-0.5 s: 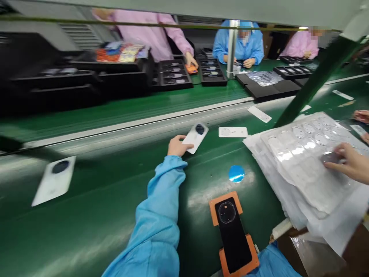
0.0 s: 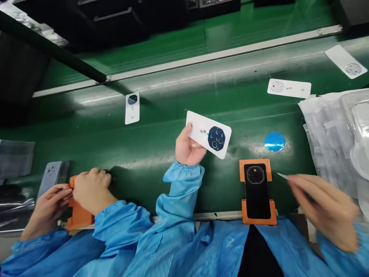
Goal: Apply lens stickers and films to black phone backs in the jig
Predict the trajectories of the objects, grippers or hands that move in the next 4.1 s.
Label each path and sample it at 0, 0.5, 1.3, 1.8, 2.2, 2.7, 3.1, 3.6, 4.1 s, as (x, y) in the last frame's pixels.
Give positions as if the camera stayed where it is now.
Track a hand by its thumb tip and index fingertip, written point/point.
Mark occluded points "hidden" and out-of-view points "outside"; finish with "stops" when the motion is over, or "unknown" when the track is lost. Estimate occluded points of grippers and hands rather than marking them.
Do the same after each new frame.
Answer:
white phone back with dark camera ring: (208, 135) (214, 153) (219, 152) (215, 147) (248, 154) (259, 171) (257, 166) (257, 127) (262, 138)
round white lens sticker: (283, 176) (257, 174) (253, 176) (254, 174) (256, 178) stops
left hand: (193, 122)/(199, 119) (190, 142)/(198, 134) (200, 143)/(208, 138) (197, 139)/(204, 130) (237, 152)/(244, 157) (257, 163)/(256, 169) unknown
right hand: (283, 183)/(278, 179) (260, 184)/(247, 180) (262, 183)/(247, 180) (262, 180)/(253, 174) (269, 167)/(268, 158) (265, 188)/(256, 188) (254, 177)/(257, 177) (295, 119)/(294, 118) (291, 123)/(285, 122)

